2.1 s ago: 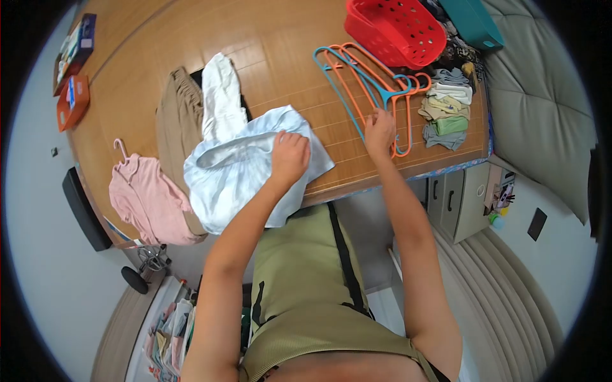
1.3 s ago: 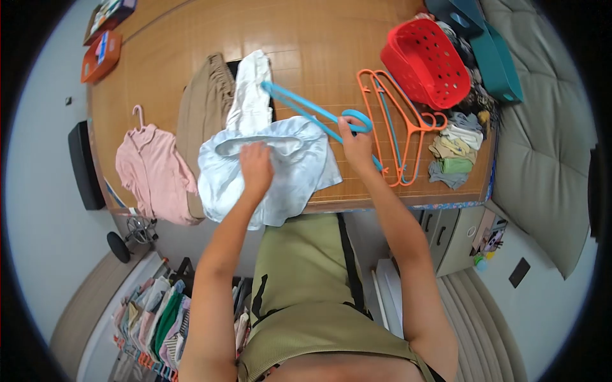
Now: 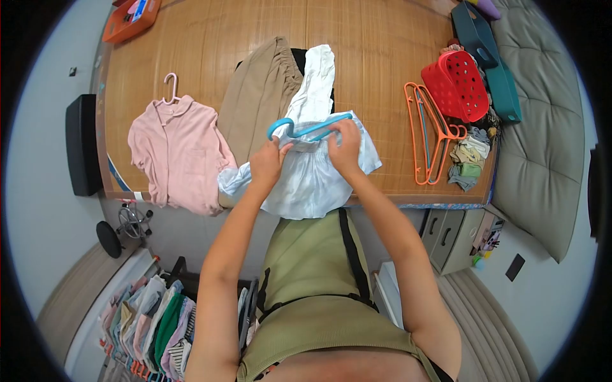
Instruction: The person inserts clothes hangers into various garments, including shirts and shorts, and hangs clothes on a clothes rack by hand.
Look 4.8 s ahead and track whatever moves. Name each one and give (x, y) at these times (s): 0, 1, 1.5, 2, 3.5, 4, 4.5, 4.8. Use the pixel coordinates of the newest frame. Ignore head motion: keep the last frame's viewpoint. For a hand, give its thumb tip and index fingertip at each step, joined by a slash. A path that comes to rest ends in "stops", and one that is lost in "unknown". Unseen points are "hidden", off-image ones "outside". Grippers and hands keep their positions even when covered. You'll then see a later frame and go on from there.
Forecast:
light blue shorts: (304, 172) (299, 183) (257, 170) (185, 165) (182, 156) stops
blue plastic hanger: (298, 133) (299, 146) (231, 123) (164, 112) (167, 102) stops
white T-shirt: (315, 86) (315, 86) (315, 86) (315, 86) (314, 117) (344, 121) (291, 143) (307, 139)
left hand: (291, 146)/(276, 146) (275, 165)/(265, 153) (213, 179)/(211, 171) (142, 174)/(136, 175) (307, 153)/(307, 148) (327, 168)/(327, 169) (243, 150)/(242, 149) (286, 176)/(280, 173)
right hand: (329, 137)/(332, 130) (324, 157)/(323, 149) (254, 138)/(252, 130) (169, 122)/(171, 116) (324, 145)/(324, 146) (361, 150)/(361, 147) (328, 149)/(329, 143) (312, 142)/(326, 126)

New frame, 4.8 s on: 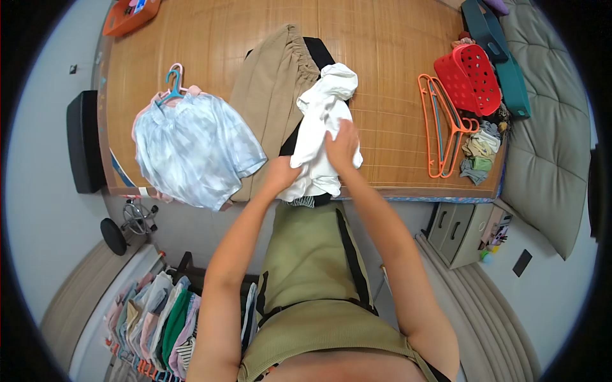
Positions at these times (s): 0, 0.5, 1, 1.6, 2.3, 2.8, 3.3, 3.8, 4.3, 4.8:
white T-shirt: (322, 129) (285, 127) (270, 122) (303, 136) (309, 156) (308, 153) (318, 147) (310, 147) stops
orange plastic hanger: (445, 124) (445, 124) (445, 124) (445, 124) (445, 124) (445, 124) (445, 124) (440, 124) (416, 127) (408, 120)
orange plastic hanger: (442, 126) (442, 126) (442, 126) (442, 126) (442, 126) (442, 126) (442, 126) (442, 126) (413, 130) (406, 126)
blue plastic hanger: (439, 126) (439, 126) (439, 126) (439, 126) (439, 126) (439, 126) (439, 126) (439, 126) (418, 121) (413, 118)
black garment with striped trim: (317, 55) (335, 124) (319, 136) (329, 85) stops
left hand: (301, 167)/(295, 164) (291, 160)/(284, 146) (226, 149)/(226, 148) (295, 168)/(293, 166) (291, 139)/(283, 135) (285, 165)/(280, 163) (324, 168)/(321, 165) (424, 153)/(426, 148) (421, 146)/(426, 137) (420, 148)/(427, 137)
right hand: (327, 132)/(342, 117) (334, 134)/(339, 123) (306, 131)/(308, 115) (370, 141)/(366, 138) (360, 164)/(359, 162) (347, 128)/(345, 114) (369, 168)/(365, 160) (446, 139)/(463, 137) (419, 150)/(429, 139) (413, 138)/(413, 133)

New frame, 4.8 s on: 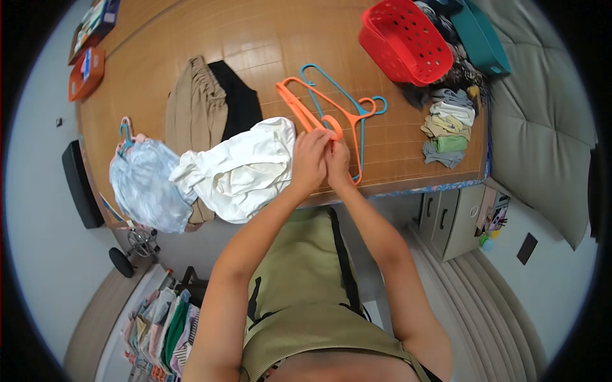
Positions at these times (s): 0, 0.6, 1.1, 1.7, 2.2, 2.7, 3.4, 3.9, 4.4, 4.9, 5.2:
white T-shirt: (241, 170) (244, 170) (215, 192) (236, 182) (235, 185) (225, 192) (217, 200) (181, 197) (147, 190) stops
orange plastic hanger: (312, 120) (259, 177) (216, 172) (199, 171) (200, 180) (197, 177) (197, 165) (131, 172) (124, 149) stops
khaki trousers: (195, 113) (195, 113) (195, 113) (195, 113) (195, 113) (195, 113) (195, 113) (195, 113) (195, 113) (198, 126) (203, 129)
left hand: (322, 152)/(328, 138) (206, 178)/(201, 177) (191, 200)/(184, 196) (192, 186)/(188, 182) (191, 194)/(185, 186) (194, 192)/(188, 183) (169, 210)/(151, 217) (151, 221)/(153, 212) (116, 204)/(109, 205) (164, 184)/(159, 172) (190, 181)/(183, 177)
right hand: (321, 140)/(325, 133) (267, 165)/(278, 169) (204, 175)/(214, 176) (251, 157)/(255, 147) (263, 146)/(266, 139) (216, 190)/(210, 171) (202, 192)/(202, 185) (132, 186)/(134, 179) (124, 159)/(126, 153) (189, 146)/(192, 137) (211, 152)/(218, 152)

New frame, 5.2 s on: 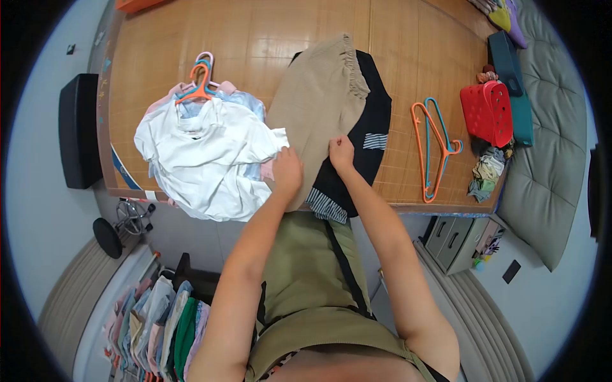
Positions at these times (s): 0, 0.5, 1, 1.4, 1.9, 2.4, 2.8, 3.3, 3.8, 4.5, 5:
khaki trousers: (316, 110) (317, 113) (357, 130) (358, 132) (361, 135) (363, 158) (374, 161) (373, 177) (380, 178) (398, 172) (383, 180)
left hand: (299, 163)/(293, 156) (280, 157)/(276, 158) (315, 155)/(305, 156) (326, 146)/(315, 138) (313, 146)/(308, 134) (312, 196)/(307, 190) (341, 157)/(344, 144) (353, 192)/(349, 185) (359, 174)/(367, 162) (439, 168)/(445, 158) (356, 164)/(352, 154)
right hand: (331, 139)/(336, 142) (333, 139)/(337, 140) (394, 136)/(400, 134) (391, 142)/(391, 137) (382, 142)/(385, 136) (377, 191)/(381, 189) (383, 121)/(385, 114) (388, 168)/(393, 162) (389, 172)/(393, 164) (439, 160)/(440, 159) (444, 158)/(438, 163)

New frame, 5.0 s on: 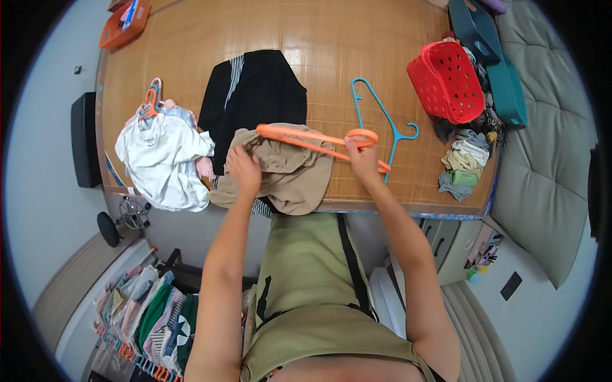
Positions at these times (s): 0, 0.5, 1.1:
orange plastic hanger: (330, 144) (291, 150) (243, 145)
khaki trousers: (282, 170) (241, 181) (245, 180)
left hand: (250, 156)/(242, 147) (252, 163)/(246, 150) (227, 164)/(222, 150)
right hand: (347, 138)/(346, 146) (273, 148)/(279, 150) (271, 161)/(269, 155)

